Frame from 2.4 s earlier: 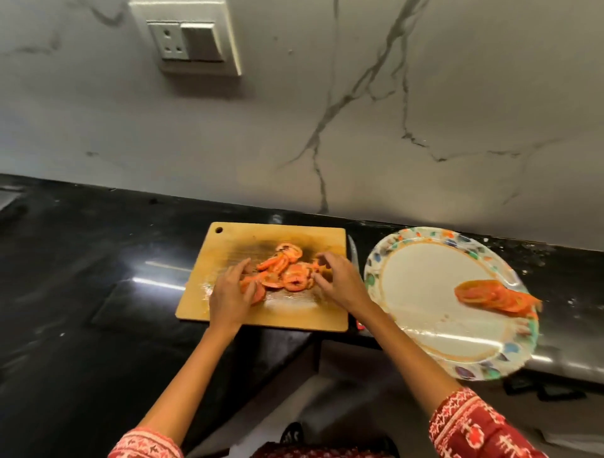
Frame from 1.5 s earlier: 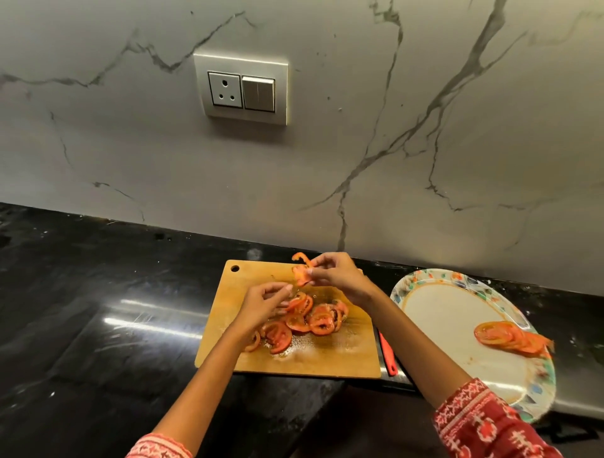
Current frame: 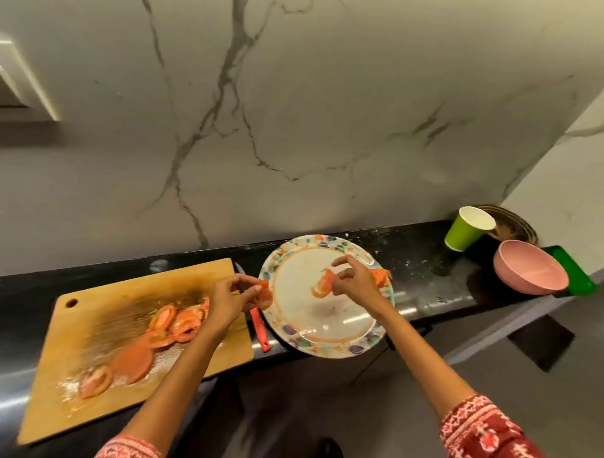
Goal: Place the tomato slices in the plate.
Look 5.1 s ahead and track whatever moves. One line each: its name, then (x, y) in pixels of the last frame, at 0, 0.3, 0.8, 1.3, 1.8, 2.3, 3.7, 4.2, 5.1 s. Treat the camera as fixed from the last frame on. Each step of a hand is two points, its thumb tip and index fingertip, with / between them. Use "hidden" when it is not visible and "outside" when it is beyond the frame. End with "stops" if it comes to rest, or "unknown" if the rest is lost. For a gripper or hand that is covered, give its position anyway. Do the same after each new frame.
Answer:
tomato slice: (324, 283) (349, 275) (348, 279) (348, 278) hidden hidden hidden hidden hidden
tomato slice: (264, 294) (305, 285) (326, 283) (340, 269) (342, 278) (340, 279) (341, 281) (341, 283) (344, 278)
left hand: (260, 287)/(260, 283) (301, 280)/(301, 274) (323, 272)/(323, 262) (331, 263)/(329, 251) (345, 287)/(333, 268) (341, 287)/(332, 267) (338, 274)/(331, 261) (343, 293)/(339, 267) (350, 285)/(341, 269)
right hand: (328, 276)/(333, 270) (357, 270)/(356, 262) (346, 269)/(346, 260) (349, 265)/(346, 260) (348, 266)/(345, 263) (347, 271)/(342, 262) (346, 277)/(337, 262) (345, 290)/(336, 259) (352, 287)/(344, 253)

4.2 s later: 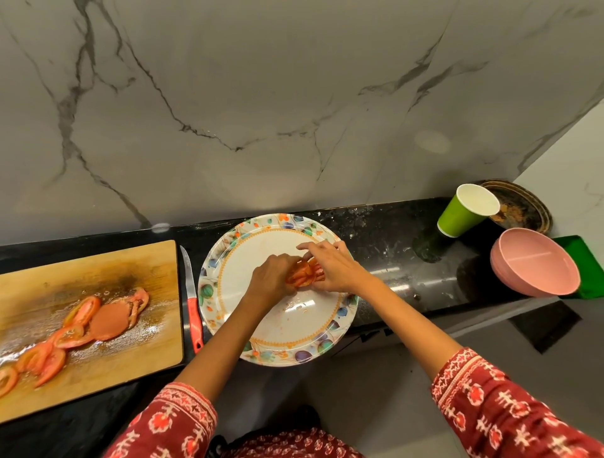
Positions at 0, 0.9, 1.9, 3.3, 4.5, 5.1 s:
left hand: (301, 286)/(300, 255) (309, 278)/(302, 258) (294, 285)/(287, 266) (296, 285)/(286, 257) (294, 283)/(287, 258) (271, 277)/(270, 256)
right hand: (303, 284)/(297, 246) (311, 280)/(306, 239) (318, 274)/(314, 232) (319, 280)/(314, 232) (303, 280)/(299, 239) (306, 277)/(299, 240)

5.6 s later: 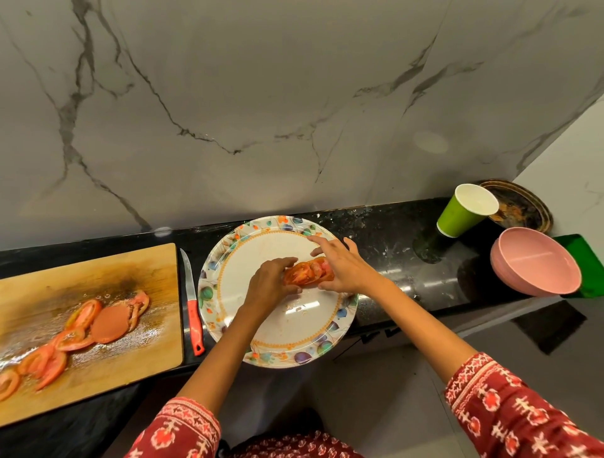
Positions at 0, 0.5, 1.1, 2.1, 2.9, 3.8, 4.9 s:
tomato slice: (85, 314) (85, 314) (85, 314) (85, 314) (85, 314) (12, 334) outside
left hand: (303, 286)/(295, 257) (308, 288)/(300, 259) (298, 279)/(291, 257) (289, 289)/(278, 258) (4, 373)/outside outside outside
right hand: (316, 283)/(308, 235) (313, 281)/(306, 236) (317, 281)/(308, 238) (327, 264)/(321, 231) (117, 325)/(109, 310) (12, 324)/(15, 308) (67, 347)/(50, 338)

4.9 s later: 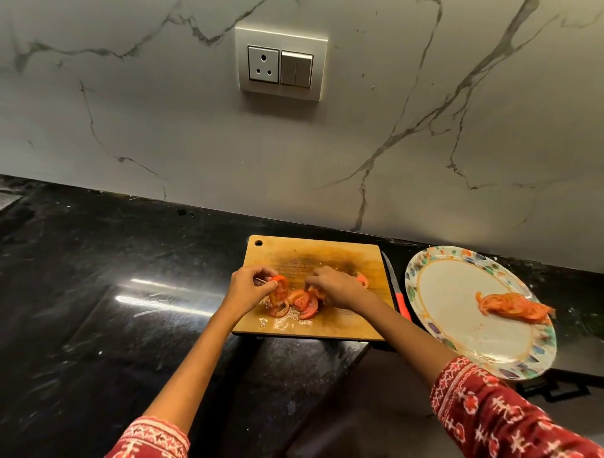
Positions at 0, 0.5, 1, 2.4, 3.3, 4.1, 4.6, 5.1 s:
tomato slice: (278, 288) (309, 276) (423, 289) (479, 300) (490, 301) stops
tomato slice: hidden (349, 281) (483, 298) hidden hidden hidden hidden hidden
left hand: (276, 284)/(278, 278) (306, 274)/(310, 268) (419, 283)/(424, 277) (480, 289)/(480, 276) (489, 313)/(475, 291) (469, 309)/(462, 288) (363, 306)/(362, 286) (277, 310)/(272, 292)
right hand: (318, 296)/(305, 286) (349, 274)/(356, 270) (493, 300)/(495, 297) (482, 296)/(482, 288) (501, 295)/(500, 282) (499, 303)/(497, 278) (415, 295)/(415, 280) (342, 293)/(340, 271)

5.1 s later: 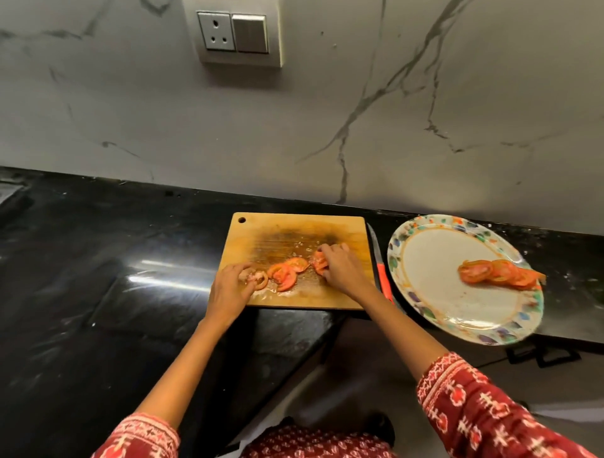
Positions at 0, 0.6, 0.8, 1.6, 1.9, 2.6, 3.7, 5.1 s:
tomato slice: (320, 262) (289, 263) (278, 265) (252, 261) (286, 259) (417, 260) (487, 241) (461, 270)
tomato slice: hidden hidden hidden (298, 263) (331, 259) (476, 267) (477, 269) hidden
left hand: (255, 283)/(251, 266) (274, 262)/(277, 254) (269, 265)/(270, 259) (244, 259)/(245, 256) (278, 255)/(281, 252) (411, 251)/(416, 247) (439, 252)/(434, 235) (468, 281)/(458, 256)
right hand: (321, 265)/(320, 244) (291, 254)/(290, 256) (281, 252)/(280, 251) (303, 260)/(303, 255) (340, 257)/(340, 252) (490, 260)/(484, 256) (494, 240)/(497, 235) (474, 279)/(474, 248)

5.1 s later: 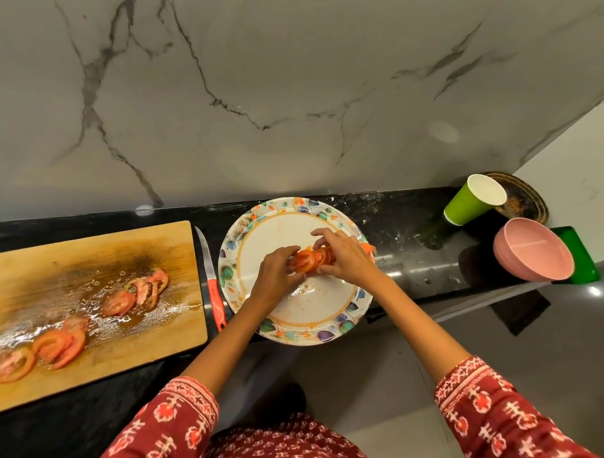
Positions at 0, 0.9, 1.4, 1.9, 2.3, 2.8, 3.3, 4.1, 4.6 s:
tomato slice: (118, 303) (118, 303) (118, 303) (113, 301) (65, 334) (123, 309) (290, 269) (302, 263) (304, 267)
small tomato slice: hidden hidden hidden hidden hidden (82, 337) (211, 294) (272, 268) (290, 258)
left hand: (308, 272)/(298, 245) (179, 295)/(178, 274) outside outside (62, 341)/(63, 320) (75, 335)/(76, 334) (202, 290)/(207, 288) (265, 263)/(271, 262) (287, 250)/(291, 248)
right hand: (314, 269)/(310, 234) (250, 271)/(243, 257) (131, 296)/(134, 285) (113, 302)/(109, 290) (66, 335)/(55, 319) (138, 308)/(133, 295) (300, 273)/(299, 265) (303, 253)/(303, 249) (291, 256)/(295, 249)

